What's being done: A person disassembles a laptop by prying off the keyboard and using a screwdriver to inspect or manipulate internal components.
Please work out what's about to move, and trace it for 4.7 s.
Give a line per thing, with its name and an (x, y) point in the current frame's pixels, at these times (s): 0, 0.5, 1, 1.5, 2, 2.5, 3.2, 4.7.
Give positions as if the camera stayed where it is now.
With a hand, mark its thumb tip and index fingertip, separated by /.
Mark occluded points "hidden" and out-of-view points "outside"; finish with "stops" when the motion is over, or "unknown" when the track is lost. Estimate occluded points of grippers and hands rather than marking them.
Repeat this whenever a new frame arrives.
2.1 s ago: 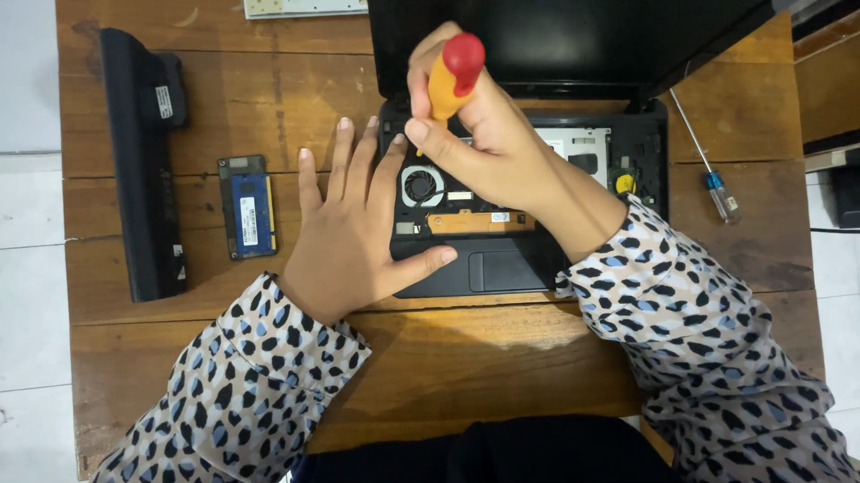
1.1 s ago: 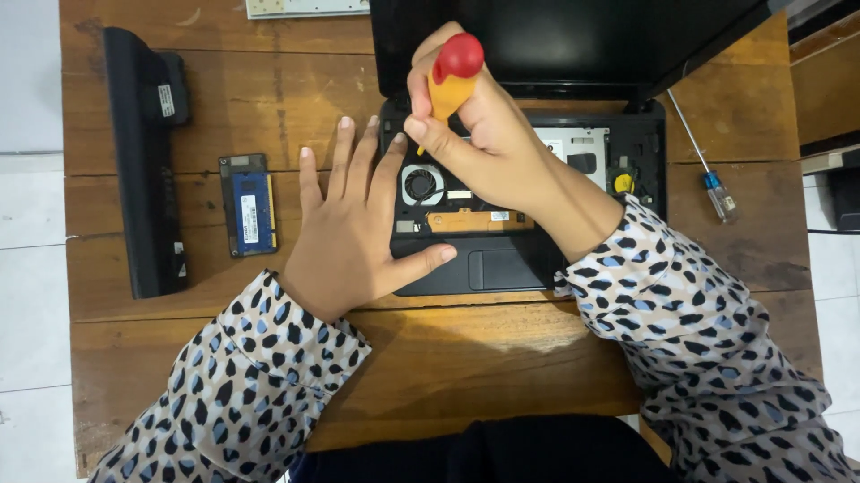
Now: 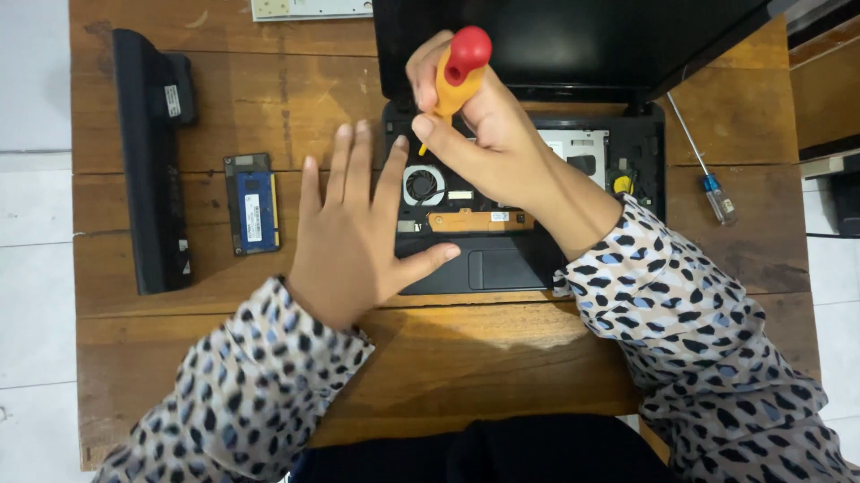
orange screwdriver with red cap: (454, 87) (421, 76) (440, 88) (471, 51) (456, 50) (455, 72) (435, 53) (433, 65)
right hand: (418, 115)/(422, 110) (409, 107)/(385, 58) (440, 102)/(423, 110) (457, 90)/(439, 53) (447, 84)/(427, 48) (429, 96)/(423, 77) (415, 94)/(413, 41) (425, 94)/(414, 41)

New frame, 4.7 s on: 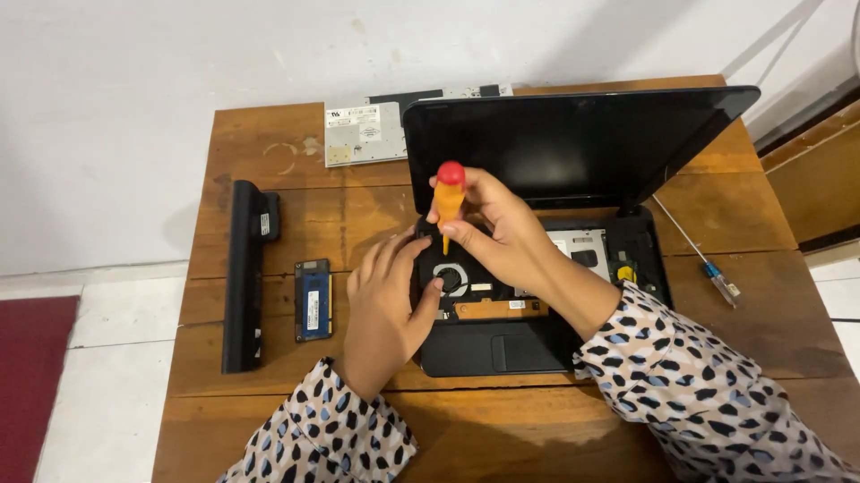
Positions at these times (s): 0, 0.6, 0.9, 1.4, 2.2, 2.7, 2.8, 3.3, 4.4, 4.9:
orange screwdriver with red cap: (449, 203) (469, 205) (458, 194) (459, 206) (452, 216) (473, 186) (467, 190) (450, 211) (462, 211) (461, 211)
right hand: (443, 222)/(435, 188) (444, 224)/(444, 205) (456, 212)/(435, 182) (441, 226)/(440, 192) (436, 233)/(440, 201) (459, 208)/(455, 164) (457, 211)/(452, 168) (437, 236)/(444, 191) (437, 234)/(468, 195) (436, 234)/(467, 197)

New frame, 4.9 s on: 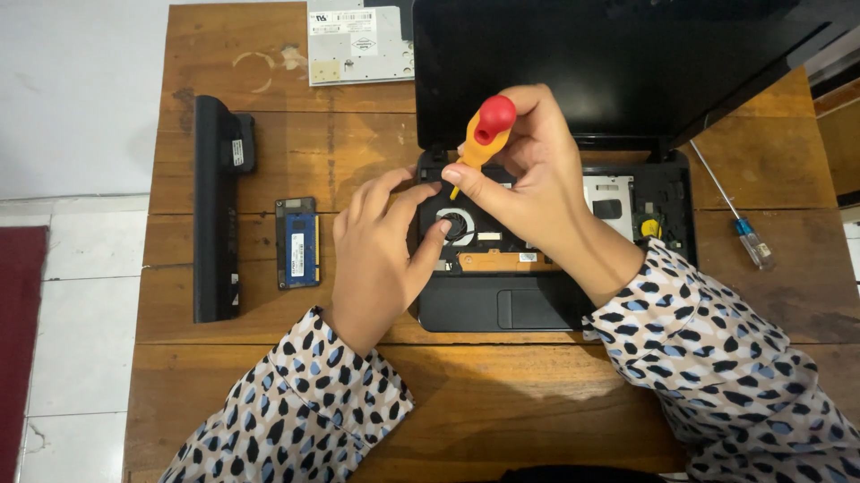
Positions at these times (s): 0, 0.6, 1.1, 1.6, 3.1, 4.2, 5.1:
orange screwdriver with red cap: (480, 144) (457, 156) (490, 151) (465, 136) (495, 141) (502, 124) (566, 148)
left hand: (443, 225)/(436, 189) (443, 225)/(435, 188) (444, 224)/(435, 188) (444, 225)/(437, 189) (443, 224)/(435, 188) (435, 215)/(429, 213) (365, 232)/(369, 231)
right hand: (447, 171)/(489, 125) (433, 187)/(462, 130) (453, 170)/(461, 170) (451, 164)/(450, 104) (473, 171)/(466, 153) (474, 149)/(494, 89) (535, 166)/(581, 120)

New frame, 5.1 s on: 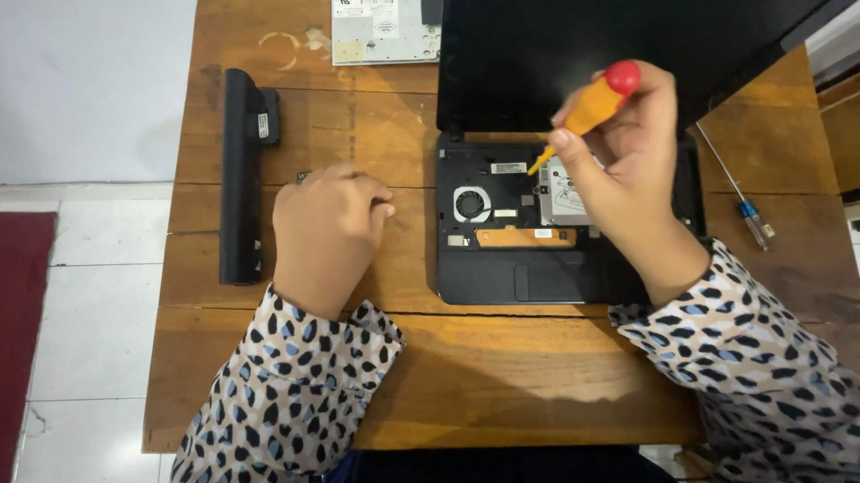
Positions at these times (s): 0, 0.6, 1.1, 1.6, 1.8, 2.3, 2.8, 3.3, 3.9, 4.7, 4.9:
orange screwdriver with red cap: (587, 111) (585, 114) (586, 109) (602, 121) (605, 122) (557, 111) (594, 109) (561, 102) (595, 115) stops
left hand: (386, 202)/(388, 202) (385, 212)/(382, 204) (384, 208)/(382, 203) (380, 213)/(384, 207) (397, 196)/(404, 182) (527, 319)/(505, 192) (533, 328)/(521, 197) (532, 326)/(522, 199) stops
right hand: (557, 130)/(603, 83) (542, 139)/(612, 93) (558, 141)/(558, 100) (574, 140)/(575, 127) (565, 135)/(570, 128) (542, 137)/(534, 97) (556, 127)/(562, 119) (556, 129)/(550, 79) (553, 131)/(567, 124) (561, 138)/(562, 130) (557, 134)/(557, 130)

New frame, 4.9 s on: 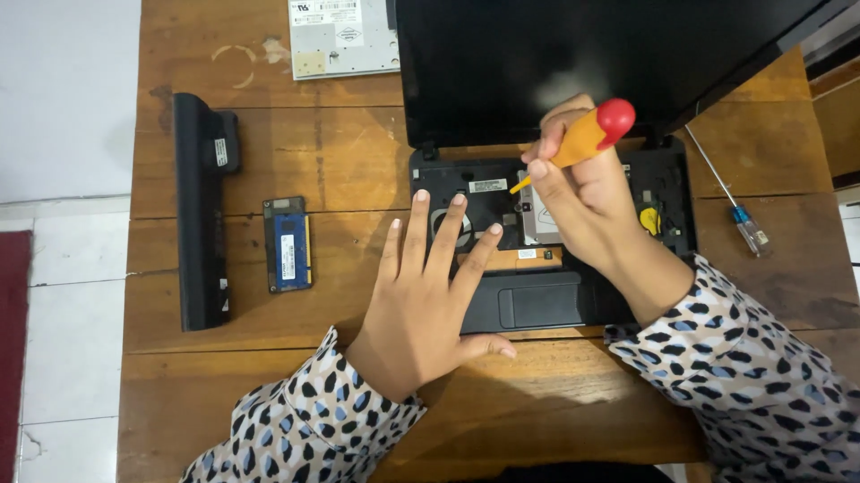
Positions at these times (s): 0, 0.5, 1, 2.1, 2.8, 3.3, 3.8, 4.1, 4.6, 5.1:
orange screwdriver with red cap: (579, 141) (550, 131) (565, 146) (576, 140) (547, 120) (573, 120) (577, 114) (584, 128) (545, 119) (573, 145)
left hand: (515, 358)/(498, 225) (520, 364)/(501, 229) (517, 363)/(504, 226) (513, 353)/(491, 209) stops
right hand: (537, 157)/(536, 153) (536, 162)/(533, 103) (522, 167)/(542, 137) (529, 161)/(540, 159) (527, 159)/(511, 114) (529, 152)/(538, 121) (550, 147)/(540, 119) (533, 149)/(551, 132) (530, 158)/(521, 112) (522, 168)/(534, 166)

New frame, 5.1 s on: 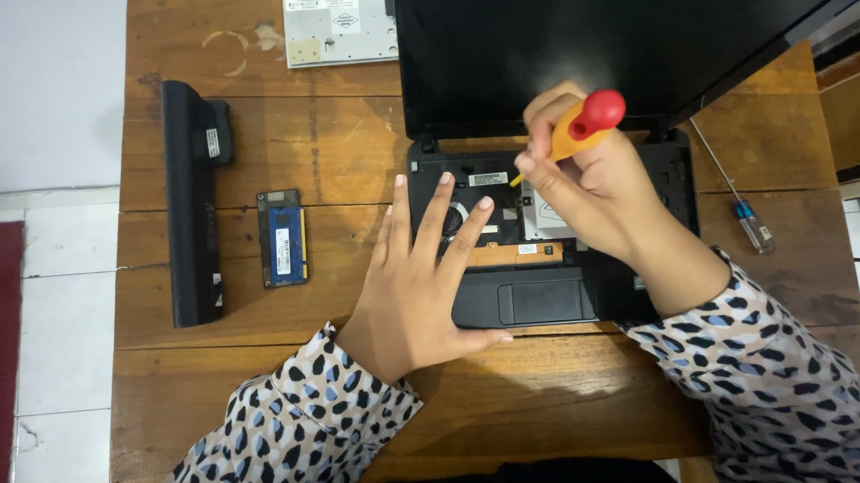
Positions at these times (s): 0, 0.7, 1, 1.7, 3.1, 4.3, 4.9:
orange screwdriver with red cap: (571, 134) (579, 112) (573, 118) (581, 116) (560, 107) (617, 86) (636, 166)
tiny black screw: hidden hidden hidden hidden hidden (523, 176) (470, 254)
left hand: (508, 345)/(489, 201) (508, 345)/(488, 202) (511, 345)/(489, 202) (508, 344)/(489, 202) (509, 345)/(488, 201) (521, 338)/(479, 192) (460, 264)/(457, 248)
right hand: (519, 158)/(531, 155) (551, 152)/(543, 124) (527, 146)/(540, 125) (542, 156)/(545, 132) (531, 145)/(526, 98) (577, 126)/(577, 83) (564, 207)/(576, 167)

